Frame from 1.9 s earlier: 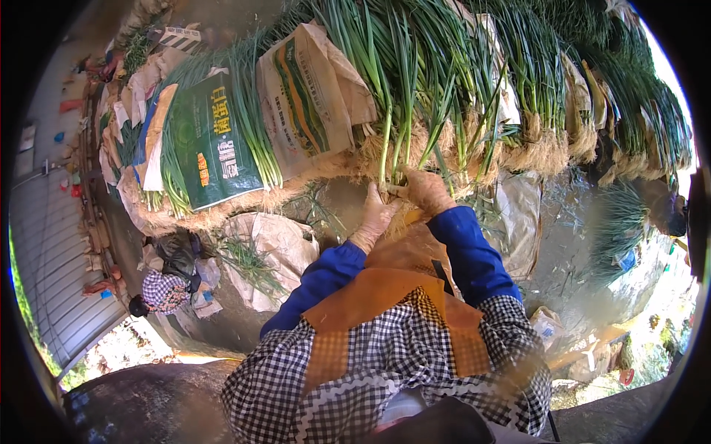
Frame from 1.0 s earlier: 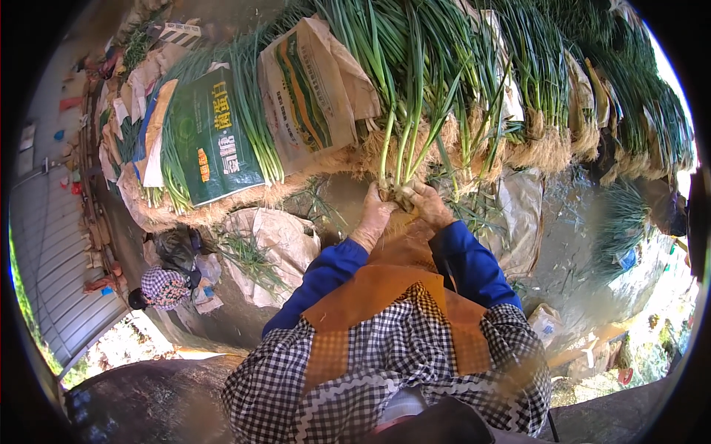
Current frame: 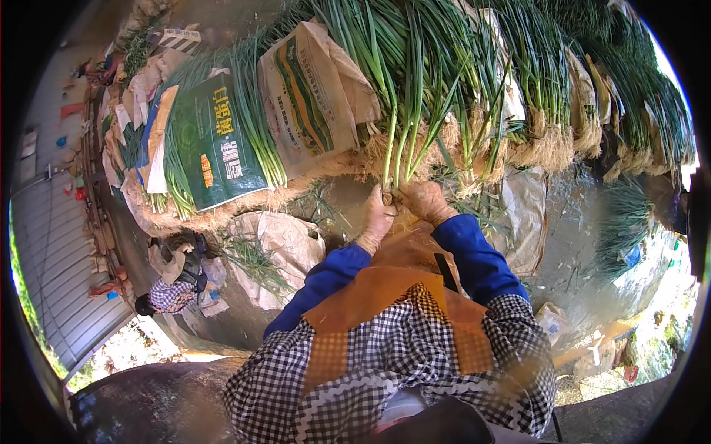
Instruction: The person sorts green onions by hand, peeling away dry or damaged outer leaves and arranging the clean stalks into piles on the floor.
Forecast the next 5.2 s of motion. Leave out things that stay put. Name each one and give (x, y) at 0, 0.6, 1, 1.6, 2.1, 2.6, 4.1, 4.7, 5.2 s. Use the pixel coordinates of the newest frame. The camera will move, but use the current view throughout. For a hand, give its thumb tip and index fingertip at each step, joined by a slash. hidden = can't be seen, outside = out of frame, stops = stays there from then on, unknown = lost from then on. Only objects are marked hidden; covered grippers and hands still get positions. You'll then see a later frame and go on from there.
left hand: (393, 201)/(387, 179) (392, 202)/(392, 184) (404, 184)/(412, 188) (405, 190)/(412, 185) (412, 194)/(419, 195) (400, 197)/(406, 193) (404, 203)/(408, 202) (414, 197)/(420, 193) (400, 190)/(409, 192)
right hand: (400, 193)/(405, 189) (404, 230)/(399, 223) (416, 182)/(410, 177) (413, 183)/(418, 182) (439, 177)/(433, 172) (430, 230)/(432, 227) (434, 217)/(432, 224) (423, 161)/(417, 164) (462, 244)/(465, 236)

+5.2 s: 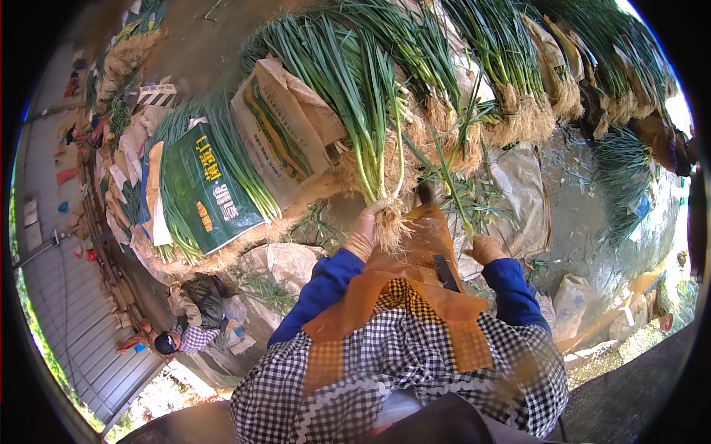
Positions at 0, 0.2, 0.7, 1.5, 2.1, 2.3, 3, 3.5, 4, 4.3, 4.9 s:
bunch of green onions: (369, 131) (371, 130) (375, 135) (347, 114) (354, 122) (354, 126) (348, 136) (359, 134) (365, 127) (344, 123) (343, 125)
left hand: (383, 201)/(393, 201) (385, 200)/(395, 201) (404, 212)/(405, 202) (388, 204)/(394, 187) (408, 189)/(415, 185) (395, 191)/(398, 187) (387, 199)/(399, 199) (381, 197)/(395, 197) (391, 225)/(408, 213) (393, 214)/(397, 204) (397, 213)/(401, 204)
right hand: (458, 240)/(460, 231) (406, 194)/(404, 170) (417, 198)/(424, 194) (430, 98)/(441, 99) (427, 195)/(418, 186) (467, 222)/(462, 224) (420, 172)/(426, 182) (421, 193)/(424, 185) (461, 164)/(469, 173) (464, 134)/(472, 128) (472, 145)/(482, 138)

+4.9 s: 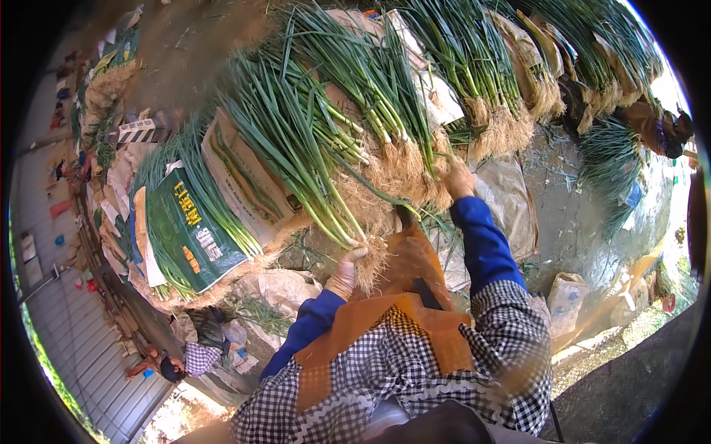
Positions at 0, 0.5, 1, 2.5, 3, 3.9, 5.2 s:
bunch of green onions: (304, 169) (317, 175) (329, 176) (333, 173) (318, 168) (329, 168) (304, 189)
left hand: (364, 251)/(369, 240) (381, 242)/(388, 234) (367, 241)/(369, 235) (366, 238)/(376, 234) (355, 238)/(363, 236) (359, 233)/(366, 229) (332, 262)/(347, 255)
right hand: (439, 171)/(450, 160) (383, 183)/(382, 192) (429, 259)/(434, 258) (417, 227)/(417, 222) (365, 225)/(369, 221) (368, 207)/(370, 204) (345, 203)/(348, 183)

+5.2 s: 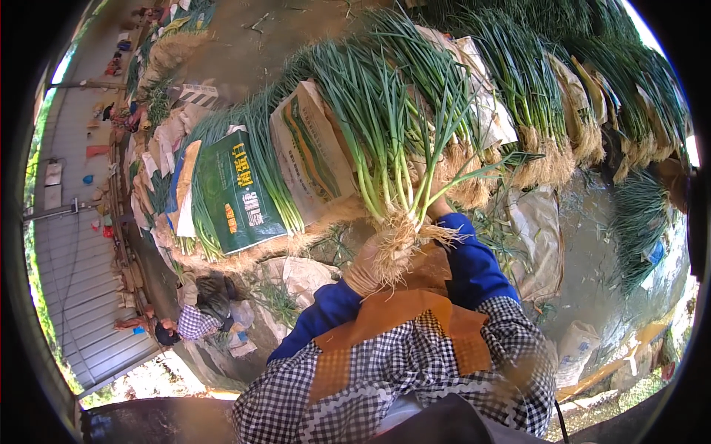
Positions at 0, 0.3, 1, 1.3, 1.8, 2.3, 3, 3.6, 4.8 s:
bunch of green onions: (387, 155) (350, 163) (365, 177) (368, 186) (371, 182) (361, 191) (332, 166) (364, 151) (223, 215)
left hand: (395, 230)/(410, 227) (321, 234)/(339, 243) (356, 284)/(366, 270) (365, 286)/(372, 277) (354, 283)/(363, 272) (347, 289)/(354, 281) (294, 263)/(315, 239) (297, 251)/(310, 236) (227, 297)/(240, 278)
right hand: (408, 191)/(414, 174) (457, 183)/(455, 189) (443, 121)/(434, 117) (354, 167)/(361, 159) (511, 164)/(504, 161) (364, 152)/(364, 144) (364, 185)/(320, 187) (349, 180)/(346, 176) (223, 135)/(212, 142)

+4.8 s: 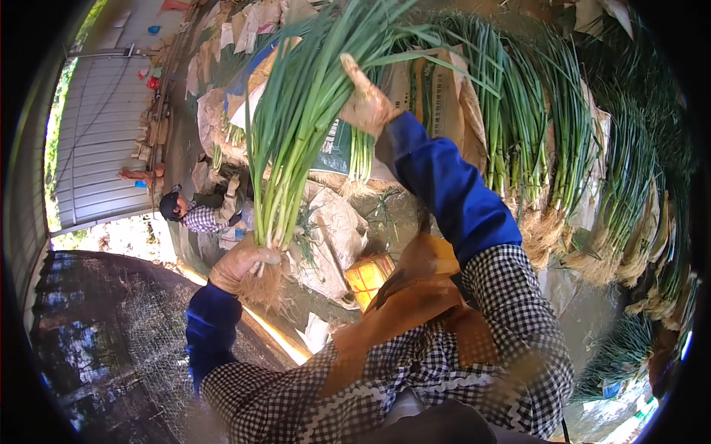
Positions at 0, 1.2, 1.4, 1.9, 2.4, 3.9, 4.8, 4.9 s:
bunch of green onions: (298, 144) (364, 123) stops
bunch of green onions: hidden (496, 128) (491, 151) (510, 171) (497, 165) (498, 167) (507, 164) (508, 163)
left hand: (280, 255)/(298, 231) (400, 190)/(399, 183) (470, 230)/(470, 218) (492, 236)/(495, 236) (484, 234)/(483, 227) (483, 235)/(474, 225) (475, 222)/(476, 215) (475, 224)/(474, 214)
right hand: (351, 63)/(327, 61) (484, 186)/(499, 190) (496, 212)/(495, 213) (502, 239)/(507, 247) (508, 235)/(517, 228) (512, 272)/(522, 264) (485, 212)/(493, 206) (480, 221)/(485, 218)

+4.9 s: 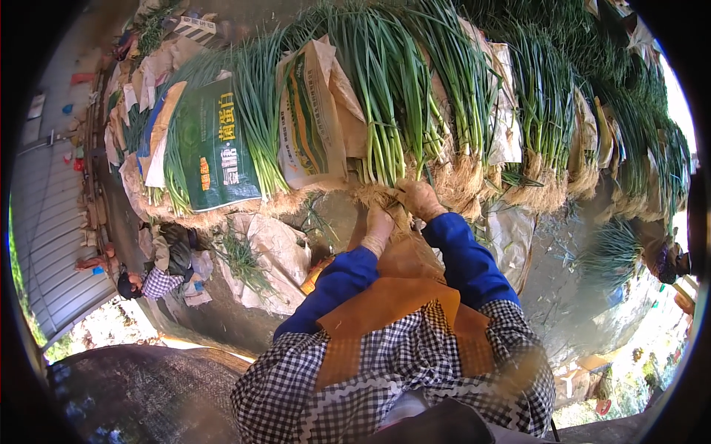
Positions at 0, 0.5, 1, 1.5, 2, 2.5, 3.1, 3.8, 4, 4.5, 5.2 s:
bunch of green onions: (402, 128) (399, 131) (389, 133) (394, 135) (394, 133) (395, 128) (400, 123) (391, 123) (393, 123) (371, 126) (363, 131)
left hand: (390, 199)/(386, 189) (393, 205)/(388, 190) (375, 213)/(381, 205) (404, 198)/(412, 193) (411, 213)/(411, 192) (409, 203)/(410, 195) (416, 197)/(407, 180) (411, 200)/(405, 193) (405, 198)/(410, 195) (380, 198)/(376, 177) (379, 200)/(387, 193)
right hand: (389, 195)/(395, 190) (441, 213)/(442, 205) (417, 183)/(403, 180) (432, 177)/(420, 172) (383, 154)/(383, 132) (471, 263)/(474, 256) (449, 240)/(455, 231) (464, 270)/(468, 271) (491, 266)/(498, 261) (397, 174)/(396, 163) (411, 167)/(408, 158)

